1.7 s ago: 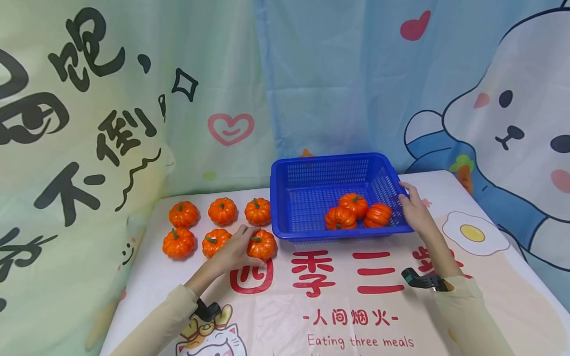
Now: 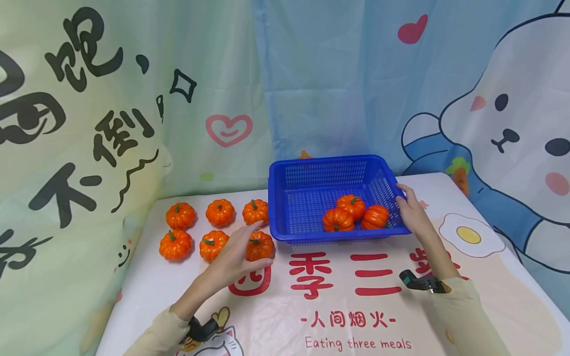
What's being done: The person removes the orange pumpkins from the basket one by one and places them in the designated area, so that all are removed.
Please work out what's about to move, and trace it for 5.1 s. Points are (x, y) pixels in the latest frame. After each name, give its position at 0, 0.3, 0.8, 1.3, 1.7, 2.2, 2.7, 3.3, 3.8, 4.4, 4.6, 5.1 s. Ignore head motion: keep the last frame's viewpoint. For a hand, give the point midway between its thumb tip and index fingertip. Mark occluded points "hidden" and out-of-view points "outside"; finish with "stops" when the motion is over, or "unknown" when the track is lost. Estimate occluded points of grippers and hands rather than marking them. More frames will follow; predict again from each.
small orange pumpkin: (351, 207) (351, 207) (351, 207) (351, 207) (351, 207) (351, 207) (352, 206) (349, 201) (344, 183) (331, 204) (330, 213) (313, 250)
left hand: (276, 238) (283, 232) (313, 198) (338, 166) (349, 179) (357, 200) (359, 202) (359, 197) (351, 178) (337, 199) (335, 208) (318, 244)

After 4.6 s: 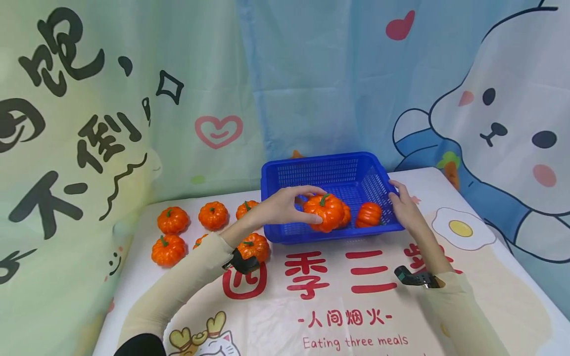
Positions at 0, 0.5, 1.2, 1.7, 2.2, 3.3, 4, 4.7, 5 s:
small orange pumpkin: (324, 213) (308, 251) (190, 281) (154, 286) (159, 291) stops
left hand: (329, 208) (313, 245) (201, 273) (165, 279) (172, 283) (173, 281) (158, 269) (216, 258) (237, 258)

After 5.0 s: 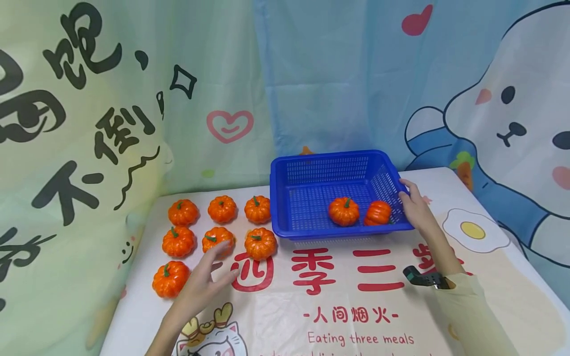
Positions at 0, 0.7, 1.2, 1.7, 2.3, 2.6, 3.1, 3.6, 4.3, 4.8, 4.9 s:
small orange pumpkin: (344, 211) (344, 211) (344, 211) (344, 211) (350, 210) (350, 209) (355, 184) (346, 188) (271, 253) (234, 279) (227, 277)
left hand: (246, 252) (318, 198) (342, 167) (353, 191) (354, 206) (354, 205) (357, 183) (346, 187) (275, 253) (241, 277) (234, 277)

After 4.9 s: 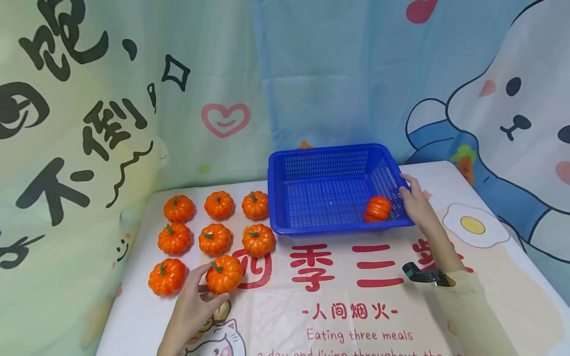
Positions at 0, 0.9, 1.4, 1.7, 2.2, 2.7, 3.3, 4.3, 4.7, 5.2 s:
small orange pumpkin: (224, 275) (214, 278) stops
left hand: (232, 275) (222, 276) (221, 276) (221, 277) (221, 276) (221, 279) (216, 279) (250, 273) (257, 272) (271, 256)

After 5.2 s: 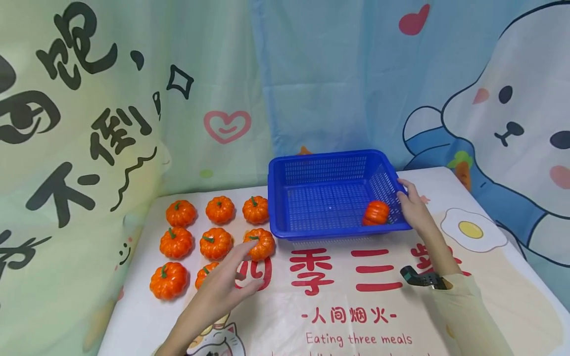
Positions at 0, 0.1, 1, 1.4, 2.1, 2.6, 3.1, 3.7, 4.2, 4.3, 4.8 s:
small orange pumpkin: (376, 214) (376, 214) (376, 214) (376, 214) (376, 214) (377, 213) (369, 209) (366, 203) (374, 196) (376, 195) (395, 200)
left hand: (271, 258) (275, 256) (334, 175) (351, 168) (389, 203) (387, 215) (380, 209) (375, 198) (377, 192) (379, 192) (394, 200)

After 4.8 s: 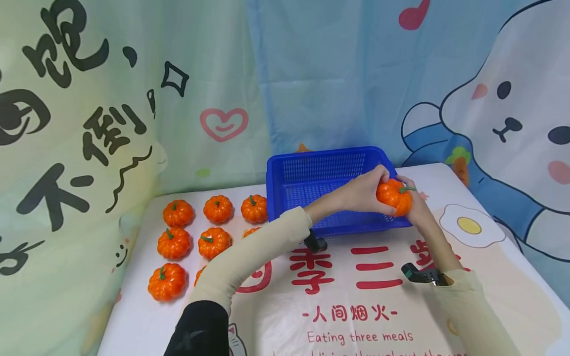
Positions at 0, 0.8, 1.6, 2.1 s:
small orange pumpkin: (395, 198) (350, 253) (279, 285) hidden
left hand: (394, 198) (347, 254) (285, 286) unknown

